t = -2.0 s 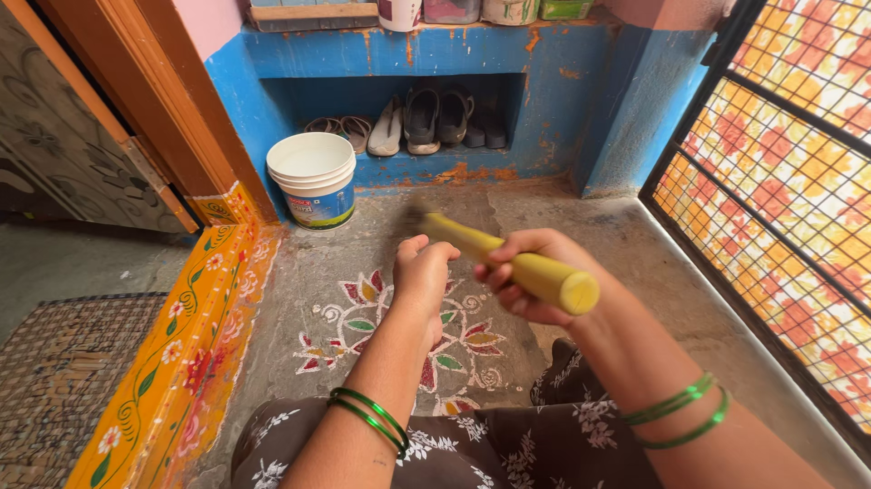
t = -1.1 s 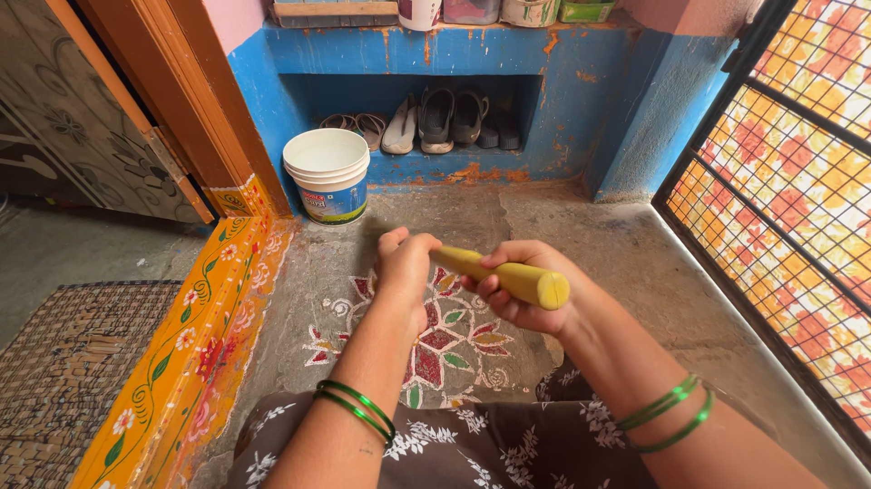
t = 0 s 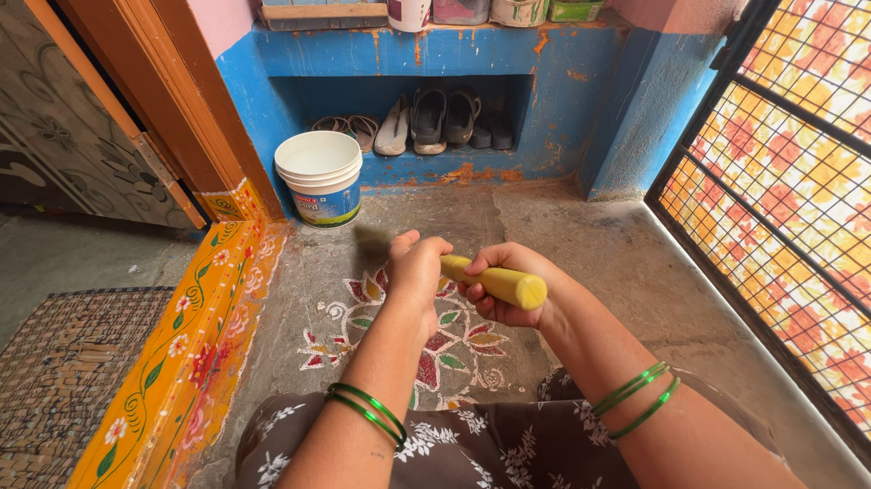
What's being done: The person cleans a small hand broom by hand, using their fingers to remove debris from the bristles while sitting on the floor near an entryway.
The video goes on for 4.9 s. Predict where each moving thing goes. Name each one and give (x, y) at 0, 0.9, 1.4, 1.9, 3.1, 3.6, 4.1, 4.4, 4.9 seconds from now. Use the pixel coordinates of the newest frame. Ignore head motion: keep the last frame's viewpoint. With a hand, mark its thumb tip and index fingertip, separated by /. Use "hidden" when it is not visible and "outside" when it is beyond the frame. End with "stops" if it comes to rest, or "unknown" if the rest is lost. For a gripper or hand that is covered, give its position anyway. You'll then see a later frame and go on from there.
yellow-handled hand broom: (453, 266) (461, 259) (514, 242) (468, 245) (517, 257) (622, 255) (590, 263) (663, 277) (646, 244)
left hand: (447, 245)/(414, 230) (457, 246)/(421, 231) (448, 244)/(414, 227) (457, 242)/(429, 228) (493, 240)/(472, 223) (522, 250)/(498, 232) (547, 248)/(519, 229) stops
right hand: (473, 268)/(462, 278) (472, 251)/(461, 259) (559, 225)/(537, 241) (496, 244)/(479, 253) (550, 270)/(540, 272) (625, 270)/(626, 272) (623, 284)/(616, 288) (699, 294)/(686, 298) (671, 273)/(657, 271)

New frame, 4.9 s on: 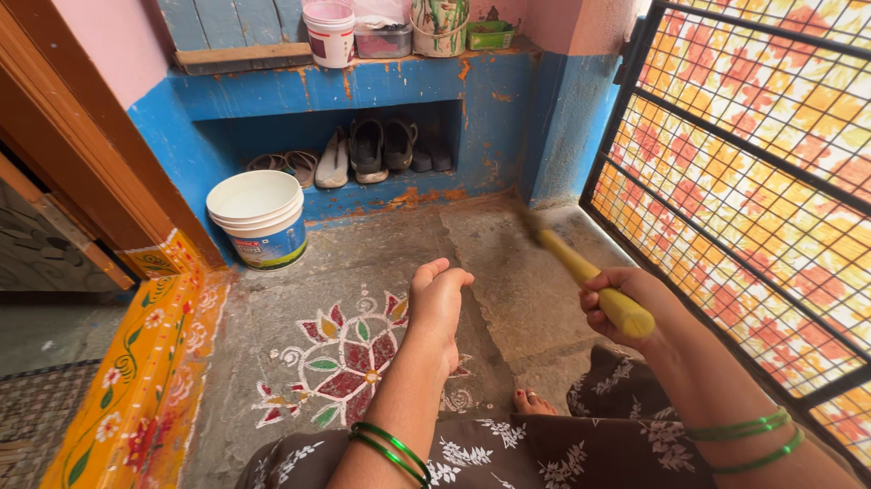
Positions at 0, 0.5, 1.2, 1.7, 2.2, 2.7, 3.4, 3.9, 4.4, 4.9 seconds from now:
yellow-handled hand broom: (569, 258) (573, 269) (503, 274) (414, 311) (463, 277) (406, 304) (419, 315) (402, 303) (460, 322) (371, 309)
left hand: (469, 280)/(445, 261) (464, 279)/(440, 261) (429, 288)/(409, 269) (416, 294)/(395, 278) (420, 299)/(415, 288) (404, 279)/(423, 292) (452, 336)/(445, 330) (433, 335)/(415, 327) (488, 359)/(475, 343) (409, 318)/(402, 316)
right hand: (593, 283)/(583, 281) (574, 273)/(575, 273) (538, 271)/(519, 281) (431, 302)/(418, 310) (476, 265)/(461, 277) (412, 287)/(402, 302) (442, 283)/(428, 273) (459, 270)/(447, 263) (465, 268)/(448, 261) (471, 265)/(455, 259)

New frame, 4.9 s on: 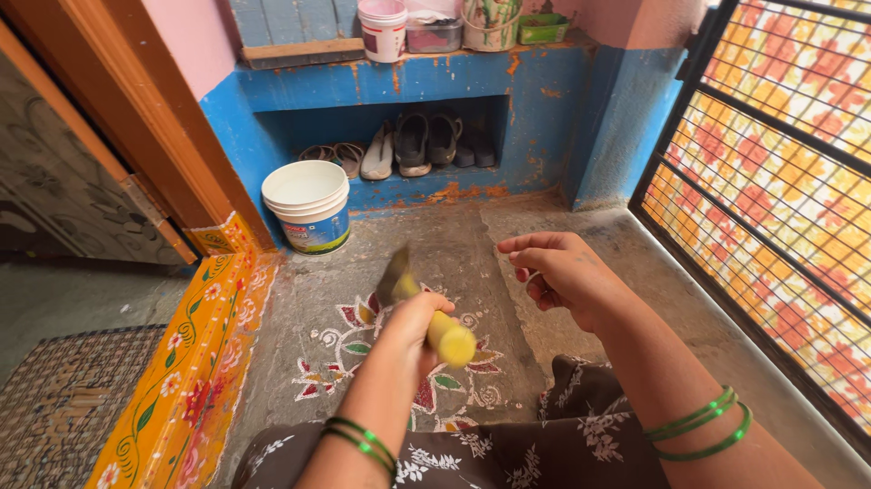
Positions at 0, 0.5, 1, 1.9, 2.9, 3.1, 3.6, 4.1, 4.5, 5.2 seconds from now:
yellow-handled hand broom: (414, 296) (486, 308) (427, 302) (407, 313) (409, 296) (458, 304) (420, 300) (282, 371) (272, 391) (304, 388)
left hand: (450, 307)/(443, 306) (515, 336)/(507, 331) (466, 316)/(465, 320) (449, 310)/(448, 313) (441, 304)/(435, 305) (478, 319)/(473, 319) (415, 283)/(434, 296) (352, 332)/(317, 352) (157, 353)/(61, 423) (219, 303)/(134, 352)
right hand: (516, 258)/(500, 252) (513, 259)/(500, 250) (513, 260)/(503, 252) (516, 260)/(508, 251) (517, 259)/(509, 247) (505, 277)/(498, 271) (440, 269)/(431, 306) (373, 346)/(355, 355) (392, 403)/(360, 393) (354, 399)/(338, 391)

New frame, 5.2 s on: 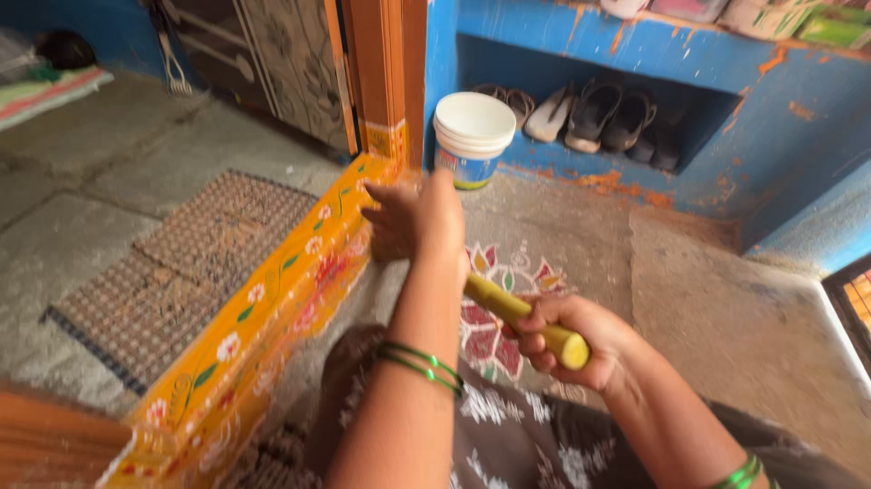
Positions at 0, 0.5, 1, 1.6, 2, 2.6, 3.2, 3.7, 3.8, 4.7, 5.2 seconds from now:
yellow-handled hand broom: (479, 289) (489, 239) (497, 271) (475, 257) (511, 290) (502, 299) (517, 238) (527, 239) (523, 262) (591, 230) (592, 229)
left hand: (445, 179)/(362, 188) (464, 160)/(415, 165) (455, 137)/(402, 144) (469, 144)/(417, 152) (499, 149)/(461, 155) (508, 149)/(506, 148) (515, 144)/(514, 148) (511, 150)/(507, 152) (514, 147)/(511, 147) (537, 158)/(521, 162) (547, 161)/(530, 162)
right hand: (526, 323)/(501, 308) (514, 294)/(514, 257) (487, 271)/(475, 258) (480, 259)/(473, 257) (500, 271)/(492, 273) (498, 278)/(486, 276) (517, 280)/(521, 278) (517, 279)/(516, 277) (510, 288)/(509, 288) (605, 252)/(594, 251) (599, 254)/(588, 251)

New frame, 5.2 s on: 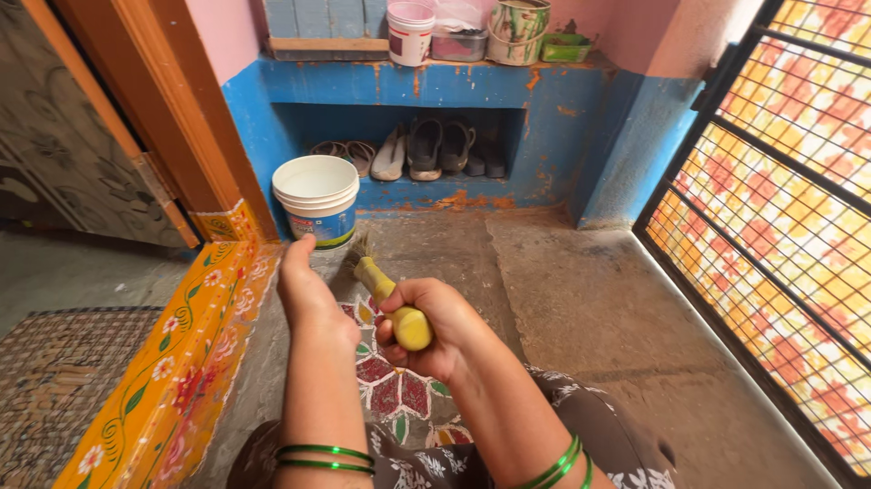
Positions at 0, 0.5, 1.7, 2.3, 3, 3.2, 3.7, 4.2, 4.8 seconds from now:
yellow-handled hand broom: (377, 281) (377, 284) (390, 300) (430, 292) (456, 274) (446, 270) (464, 268) (471, 269) (522, 304)
left hand: (309, 236)/(312, 234) (320, 234)/(317, 234) (323, 239)/(316, 238) (359, 240)/(343, 244) (378, 245)/(358, 250) (380, 245)/(371, 253) (398, 247)/(388, 254) (386, 242)/(376, 253) (324, 247)/(328, 264)
right hand: (388, 303)/(383, 301) (386, 307)/(386, 307) (395, 321)/(398, 317) (433, 304)/(434, 301) (440, 296)/(441, 295) (434, 298)/(436, 297) (449, 289)/(447, 291) (472, 286)/(470, 286) (570, 324)/(549, 327)

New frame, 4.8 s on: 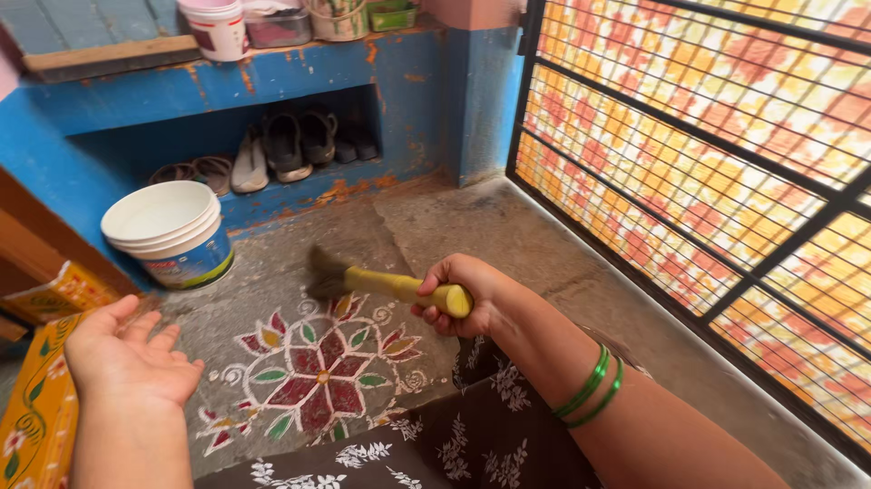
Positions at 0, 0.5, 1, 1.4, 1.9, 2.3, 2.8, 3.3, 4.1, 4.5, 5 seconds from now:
yellow-handled hand broom: (381, 284) (422, 242) (404, 262) (365, 273) (380, 281) (348, 261) (353, 290) (367, 247) (404, 259) (328, 293) (424, 255)
left hand: (130, 297)/(159, 311) (220, 274)/(225, 277) (237, 278)/(238, 280) (251, 274)/(250, 280) (258, 277)/(246, 284) (287, 271)/(278, 285) (266, 271)/(263, 281) (293, 263)/(282, 268) (285, 261)/(275, 272) (280, 267)/(277, 266) (278, 266)/(267, 270)
right hand: (427, 288)/(415, 296) (434, 270)/(434, 269) (456, 241)/(429, 261) (367, 296)/(370, 297) (419, 273)/(398, 288) (360, 295)/(368, 285) (409, 286)/(387, 295) (380, 288)/(386, 278) (419, 275)/(416, 278) (366, 294)/(355, 300) (441, 269)/(436, 273)

